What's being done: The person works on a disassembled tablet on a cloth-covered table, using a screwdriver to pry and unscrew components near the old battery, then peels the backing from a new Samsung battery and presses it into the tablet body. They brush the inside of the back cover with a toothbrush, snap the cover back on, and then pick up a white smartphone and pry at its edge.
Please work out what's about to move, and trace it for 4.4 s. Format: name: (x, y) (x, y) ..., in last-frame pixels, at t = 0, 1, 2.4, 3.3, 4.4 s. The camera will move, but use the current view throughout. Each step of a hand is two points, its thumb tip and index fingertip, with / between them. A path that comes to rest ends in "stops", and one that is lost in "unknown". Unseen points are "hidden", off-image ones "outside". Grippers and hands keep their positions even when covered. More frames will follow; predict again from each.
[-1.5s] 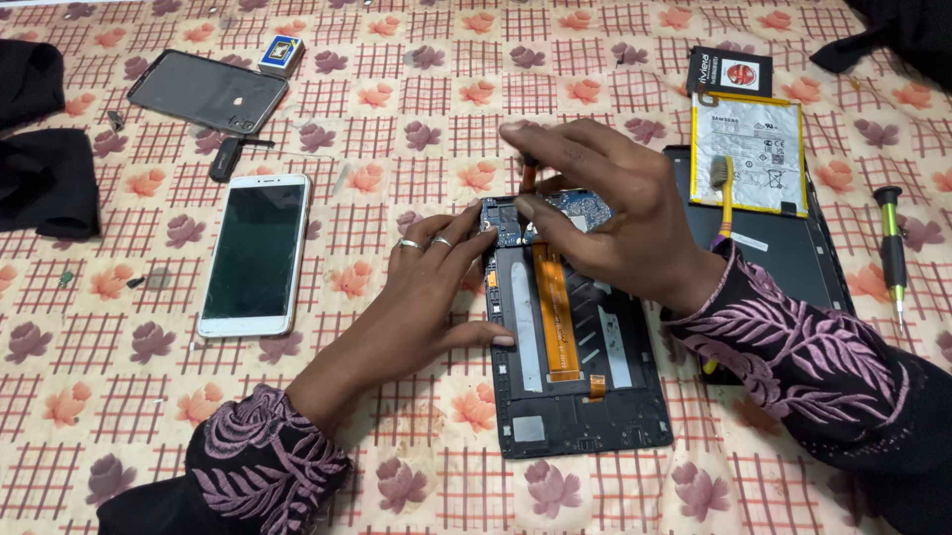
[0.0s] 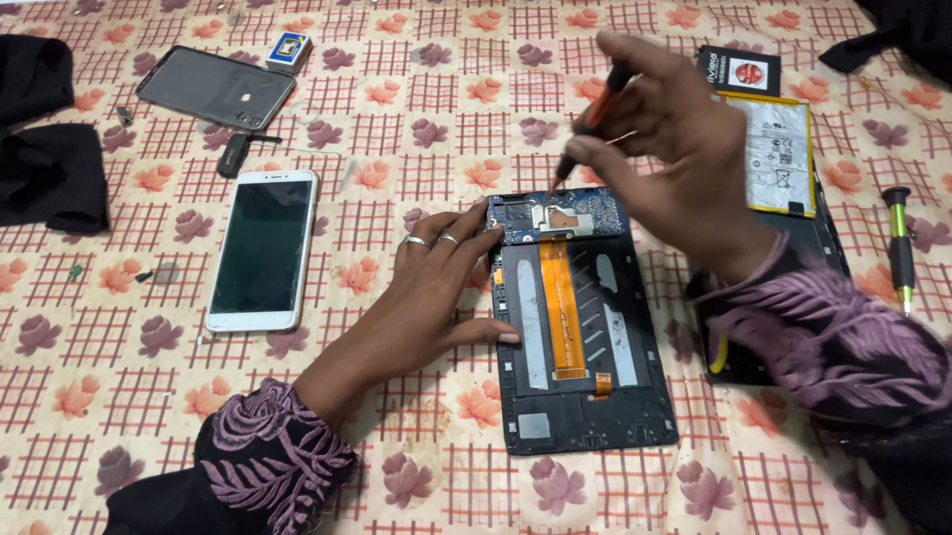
orange and black screwdriver: (592, 119) (583, 167) (590, 182) (676, 146) (761, 205)
purple and yellow toothbrush: (721, 334) (721, 334) (721, 334) (721, 334) (735, 266)
left hand: (515, 345)/(498, 230) (514, 346)/(494, 232) (511, 346)/(494, 232) (491, 393)/(492, 226) (489, 400)/(489, 230)
right hand: (565, 144)/(592, 46) (591, 181)/(578, 119) (580, 184)/(564, 135) (670, 138)/(639, 77) (732, 237)/(776, 256)

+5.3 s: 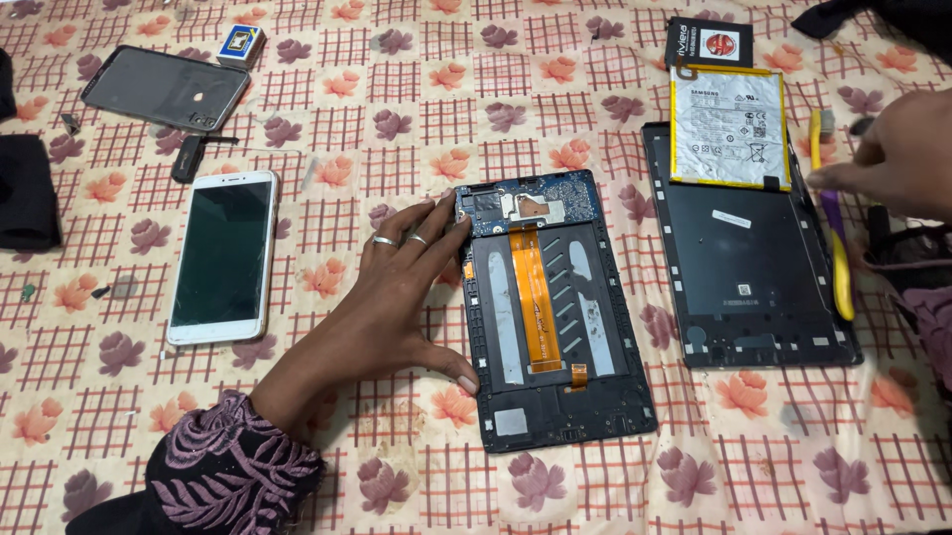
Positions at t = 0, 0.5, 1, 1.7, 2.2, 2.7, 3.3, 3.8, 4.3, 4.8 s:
orange and black screwdriver: (864, 128) (719, 190) (707, 200) (702, 201) (652, 205) (598, 175) (582, 177) (583, 181) (586, 197) (587, 209)
purple and yellow toothbrush: (829, 213) (829, 193) stops
right hand: (809, 190)/(873, 190) (713, 236)/(710, 215) (717, 246)/(718, 235) (713, 256)/(726, 248) (635, 242)/(638, 224) (597, 219)/(599, 202) (593, 217)/(589, 198) (589, 220)/(591, 200) (610, 228)/(584, 207) (611, 234)/(584, 216)

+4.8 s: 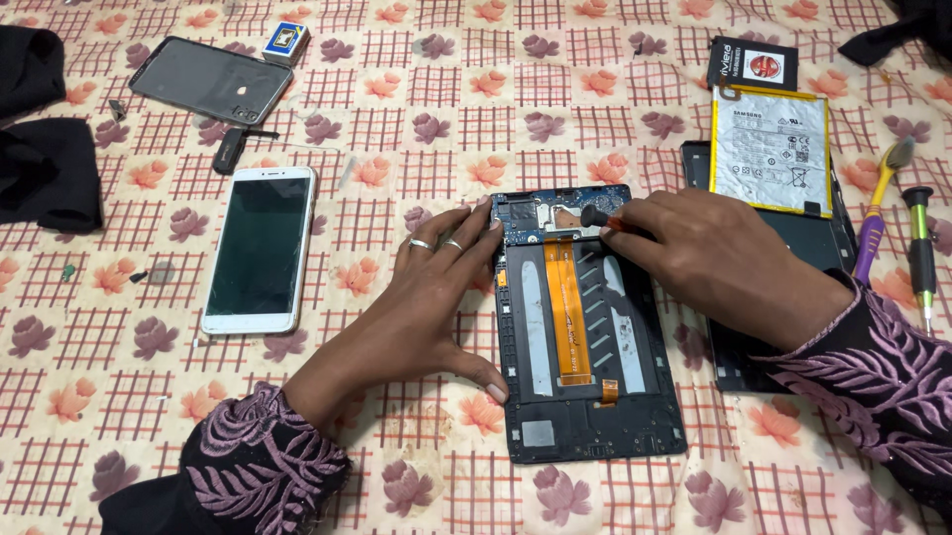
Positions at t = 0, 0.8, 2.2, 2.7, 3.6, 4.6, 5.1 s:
orange and black screwdriver: (616, 224) (693, 149) (661, 172) (661, 172) (653, 173) (638, 174) (617, 183)
right hand: (639, 251)/(612, 232) (689, 170)/(742, 76) (656, 190)/(684, 117) (655, 194)/(683, 121) (648, 183)/(665, 95) (634, 231)/(630, 208) (622, 233)/(624, 212)

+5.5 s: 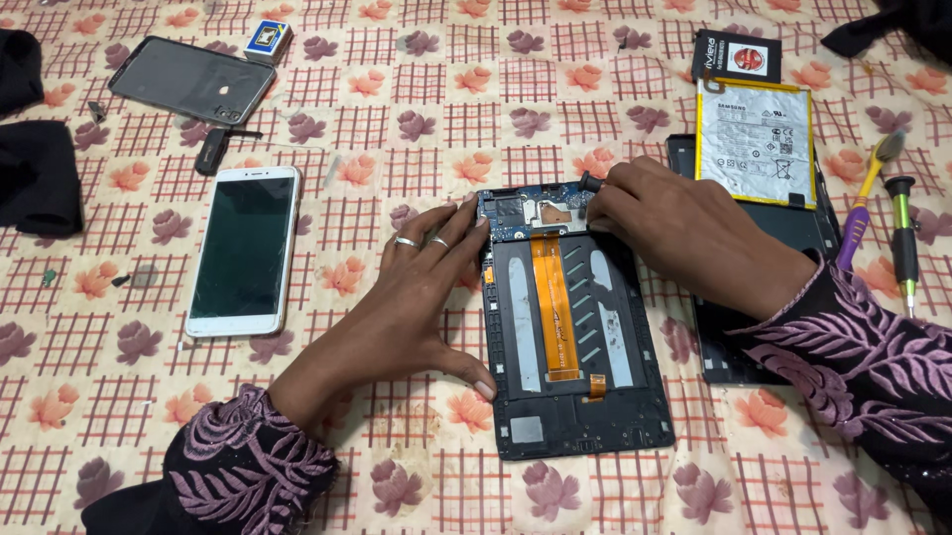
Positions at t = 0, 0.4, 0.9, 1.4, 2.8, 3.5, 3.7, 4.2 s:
orange and black screwdriver: (593, 184) (592, 186) (593, 187) (595, 188) (602, 178) (609, 175) (658, 134) (672, 151)
right hand: (610, 229)/(604, 212) (598, 233)/(607, 213) (599, 235)/(608, 214) (601, 235)/(612, 214) (599, 230)/(603, 213) (609, 222)/(605, 208) (653, 184)/(628, 172) (653, 165)/(678, 94)

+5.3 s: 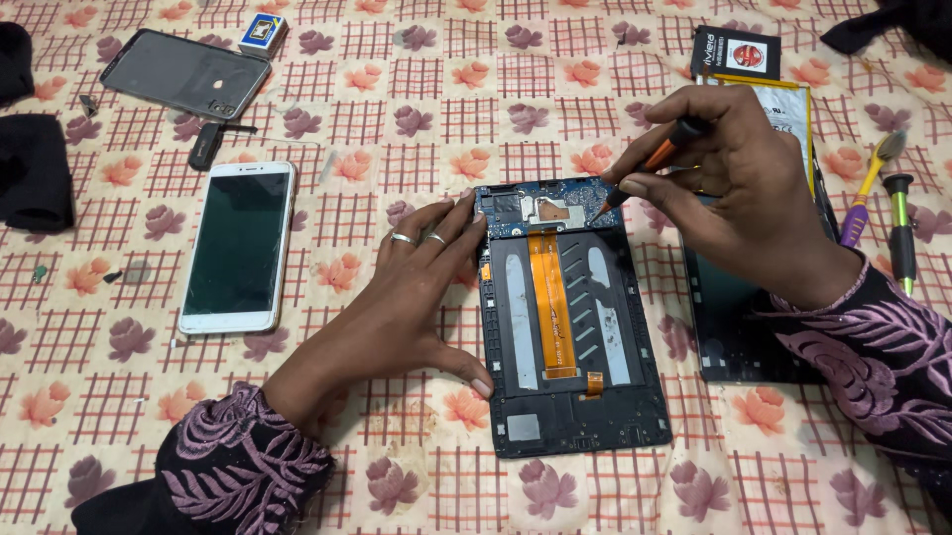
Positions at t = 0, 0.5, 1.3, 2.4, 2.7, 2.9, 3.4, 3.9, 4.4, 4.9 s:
orange and black screwdriver: (649, 163) (630, 168) (625, 168) (619, 155) (623, 156) (621, 152) (608, 166) (610, 163) (612, 164) (607, 171)
right hand: (640, 179)/(658, 114) (624, 189)/(629, 98) (642, 175)/(640, 88) (612, 172)/(616, 65) (616, 171)/(617, 65) (608, 171)/(629, 59) (597, 179)/(596, 82) (585, 186)/(604, 79) (594, 176)/(600, 82) (618, 181)/(608, 90)

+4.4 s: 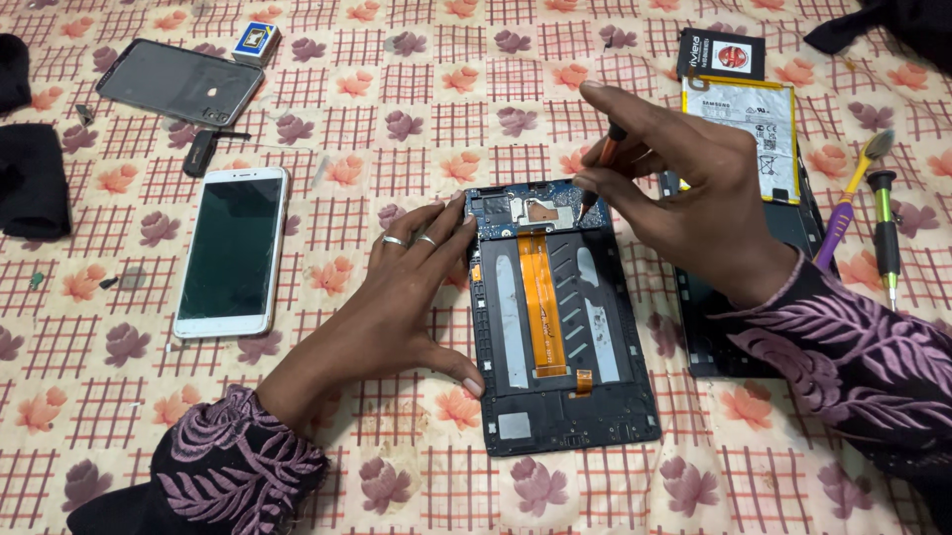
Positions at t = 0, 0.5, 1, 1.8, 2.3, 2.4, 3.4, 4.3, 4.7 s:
right hand: (583, 177)/(585, 84) (606, 181)/(592, 93) (576, 188)/(576, 100) (602, 182)/(588, 93) (593, 186)/(590, 87) (595, 175)/(605, 75) (594, 172)/(598, 87) (588, 182)/(575, 114) (584, 202)/(577, 131)

